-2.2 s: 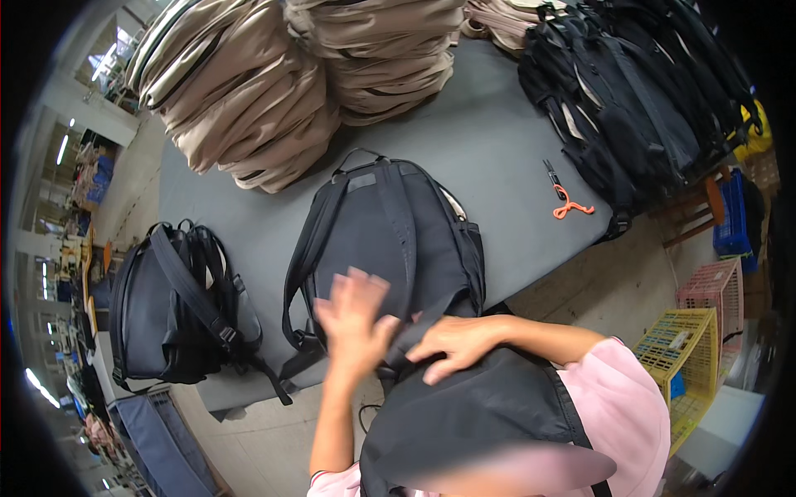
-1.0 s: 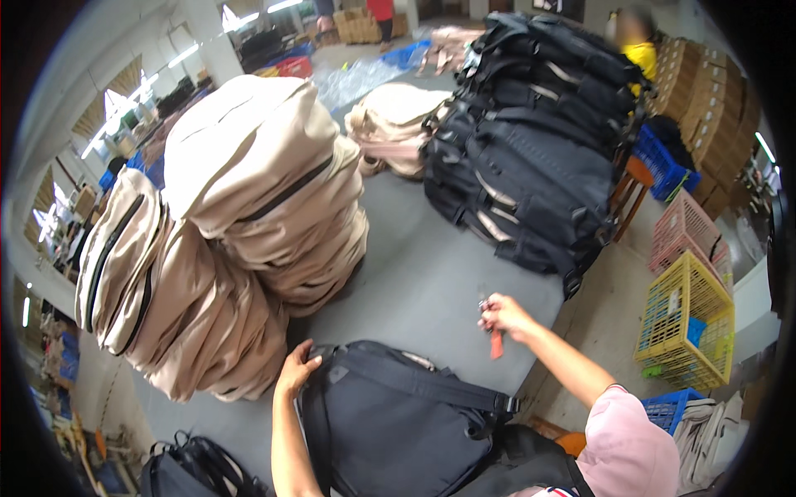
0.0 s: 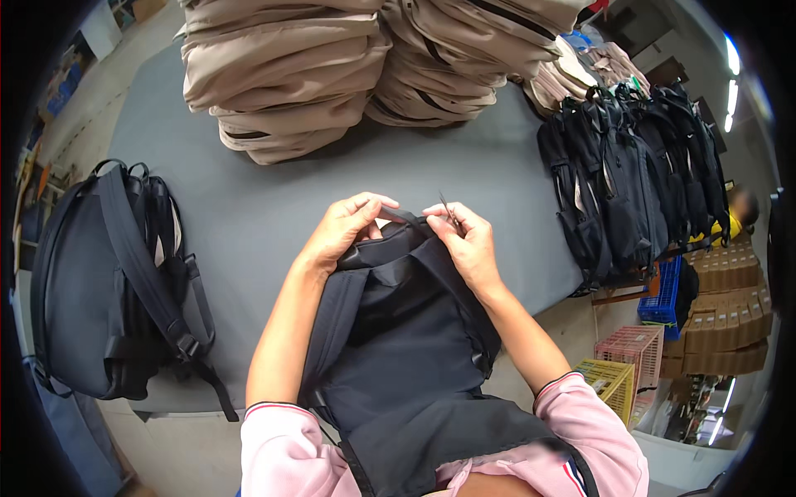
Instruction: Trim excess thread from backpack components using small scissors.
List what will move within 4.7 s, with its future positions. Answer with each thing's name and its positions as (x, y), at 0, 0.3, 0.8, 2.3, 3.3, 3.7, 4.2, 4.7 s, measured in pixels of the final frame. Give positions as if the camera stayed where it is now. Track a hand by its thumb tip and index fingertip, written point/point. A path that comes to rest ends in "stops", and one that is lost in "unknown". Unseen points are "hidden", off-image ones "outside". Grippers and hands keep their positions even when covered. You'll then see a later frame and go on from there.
small scissors with orange cord: (450, 216) (451, 235) (434, 236) (424, 241) (433, 237) (434, 233) (435, 235) (434, 224)
left hand: (379, 198)/(393, 204) (367, 201)/(381, 221) (376, 207)/(390, 230) (382, 212)/(399, 229) (387, 219)/(397, 233) (387, 219)/(398, 234) (385, 220)/(398, 231) (394, 219)/(403, 223)
right hand: (431, 217)/(429, 215) (436, 242)/(442, 225) (429, 248)/(433, 228) (427, 248)/(431, 232) (442, 243)/(439, 230) (440, 240)/(434, 236) (438, 243)/(433, 235) (431, 234)/(428, 232)

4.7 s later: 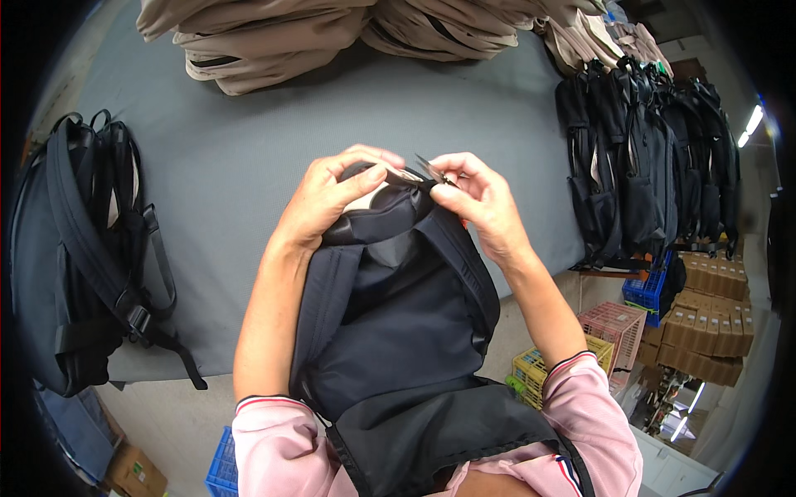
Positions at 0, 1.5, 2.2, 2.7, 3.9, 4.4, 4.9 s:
small scissors with orange cord: (443, 176) (456, 206) (464, 212) (458, 210) (491, 184) (455, 222) (458, 221)
left hand: (384, 162)/(394, 167) (419, 167)/(418, 175) (421, 170)/(418, 178) (417, 168)/(419, 178) (418, 170)/(427, 168) stops
right hand: (431, 185)/(426, 182) (451, 222)/(457, 194) (461, 227)/(463, 198) (457, 226)/(455, 199) (464, 202)/(472, 195) (456, 233)/(466, 212) (457, 232)/(468, 211)

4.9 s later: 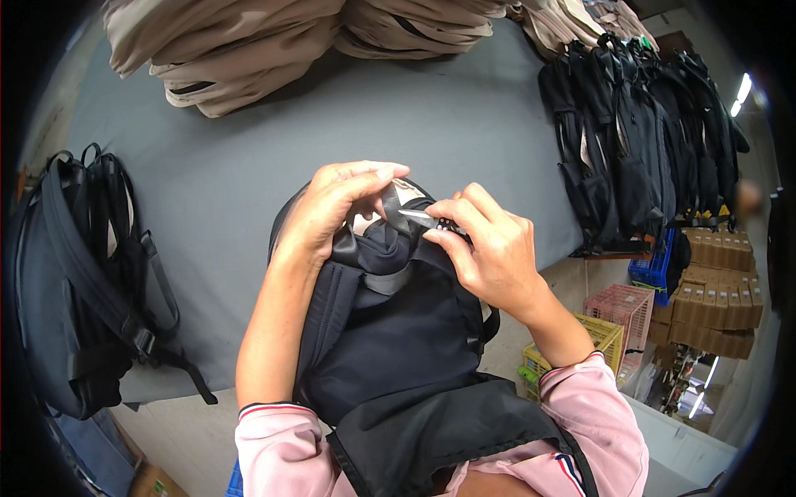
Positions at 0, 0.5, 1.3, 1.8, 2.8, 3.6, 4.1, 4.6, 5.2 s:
dark navy backpack: (391, 303) (391, 304) (391, 302) (394, 297) (392, 299) (373, 294) (381, 294) (374, 294) (374, 296)
small scissors with orange cord: (435, 222) (442, 211) (436, 203) (441, 196) (414, 210) (348, 152) (353, 150) (360, 187) (364, 185)
left hand: (391, 172)/(404, 176) (387, 166)/(389, 195) (380, 158)/(387, 190) (338, 192)/(346, 195) (329, 204)/(327, 201) (327, 184)/(315, 180) (333, 201)/(338, 197) (337, 202)/(344, 198) (338, 205)/(344, 200)
right hand: (436, 233)/(444, 211) (442, 222)/(449, 200) (434, 214)/(441, 194) (416, 212)/(425, 184) (405, 218)/(414, 205) (364, 153)/(358, 137) (345, 168)/(348, 150) (373, 191)/(363, 172) (373, 194)/(358, 175)

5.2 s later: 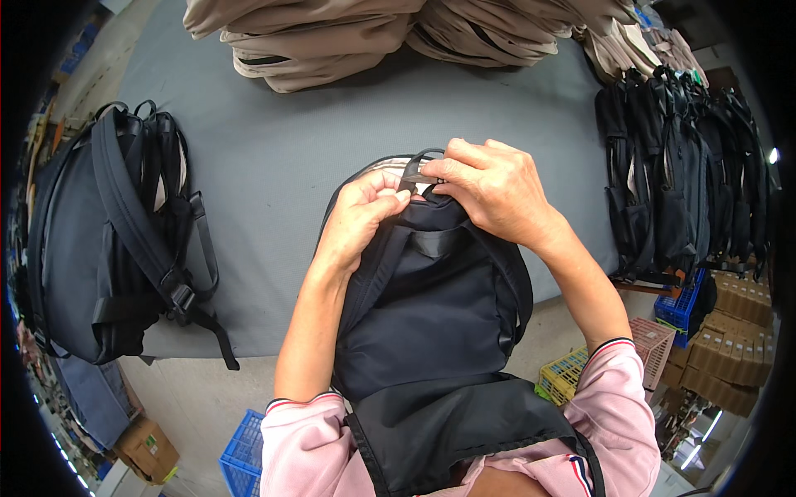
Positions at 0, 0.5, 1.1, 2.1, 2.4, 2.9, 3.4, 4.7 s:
dark navy backpack: (427, 286) (425, 286) (417, 284) (422, 306) (425, 312) (417, 277) (436, 295) (422, 283)
small scissors with orange cord: (435, 179) (434, 179) (450, 169) (481, 275) (481, 302) (528, 225) (624, 210) (424, 265)
left hand: (405, 194)/(412, 191) (407, 194)/(413, 191) (377, 214)/(405, 178) (418, 271)/(432, 253) (420, 276)/(426, 254) (341, 236)/(330, 223) (243, 175)/(267, 149) (352, 191)/(372, 196)
right hand: (442, 189)/(432, 169) (446, 185)/(441, 167) (451, 178)/(444, 157) (476, 249)/(463, 239) (470, 276)/(466, 261) (522, 222)/(522, 201) (593, 215)/(587, 208) (404, 277)/(397, 243)

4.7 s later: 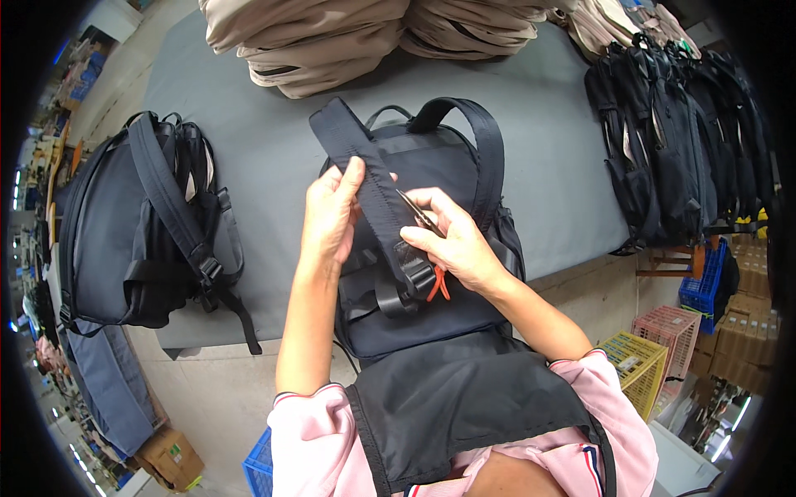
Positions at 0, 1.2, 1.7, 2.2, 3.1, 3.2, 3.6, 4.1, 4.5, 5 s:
small scissors with orange cord: (423, 217) (441, 252) (442, 249) (457, 251) (438, 252) (438, 253) (469, 252) (464, 258) (466, 253) (527, 262)
left hand: (357, 159)/(375, 166) (414, 277)/(399, 247) (427, 276)/(401, 247) (406, 272)/(401, 247) (425, 270)/(406, 244) (426, 271)/(409, 245) (416, 269)/(414, 246) (417, 269)/(418, 246) (440, 276)/(427, 251) (434, 268)/(425, 249)
right hand: (404, 227)/(398, 201) (435, 265)/(437, 232) (428, 262)/(434, 228) (444, 262)/(451, 232) (426, 264)/(430, 235) (423, 264)/(432, 234) (453, 260)/(468, 232) (450, 268)/(459, 243) (442, 253)/(454, 248) (495, 265)/(503, 258)

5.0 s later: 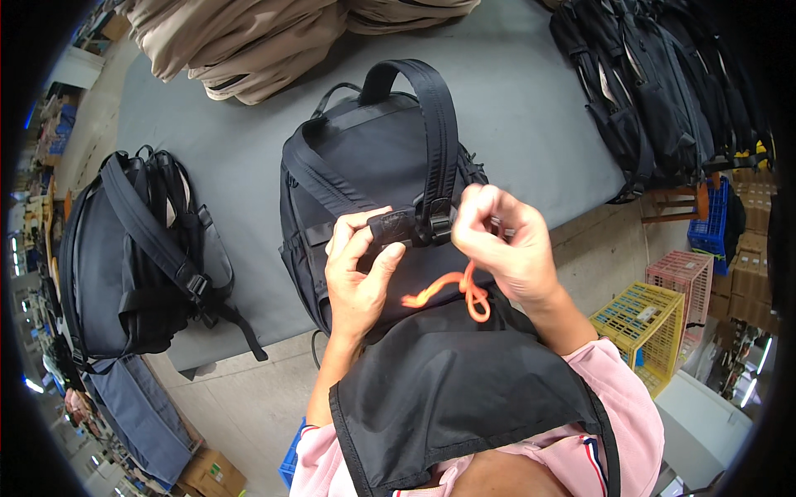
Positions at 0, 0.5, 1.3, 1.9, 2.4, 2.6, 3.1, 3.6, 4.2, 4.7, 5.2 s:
dark navy backpack: (381, 209) (380, 212) (385, 207) (389, 204) (383, 204) (384, 203) (385, 204) (366, 216) (373, 224) (365, 215) (368, 211)
small scissors with orange cord: (495, 224) (434, 233) (437, 233) (432, 228) (436, 235) (432, 232) (449, 230) (394, 228) (362, 179) (394, 226) (401, 224)
left hand: (404, 247)/(391, 229) (395, 252)/(393, 228) (413, 254)/(399, 233) (418, 255)/(394, 232) (407, 255)/(393, 231) (412, 255)/(396, 231) (413, 257)/(393, 236) (333, 290)/(356, 283) (390, 267)/(374, 243) (371, 262)/(363, 234) (380, 261)/(371, 236)
right hand: (458, 233)/(467, 224) (427, 241)/(435, 216) (435, 241)/(441, 219) (419, 238)/(428, 215) (430, 242)/(439, 221) (426, 240)/(434, 221) (437, 238)/(440, 222) (371, 241)/(357, 229) (358, 196)/(347, 207) (396, 237)/(396, 211) (406, 233)/(401, 213)

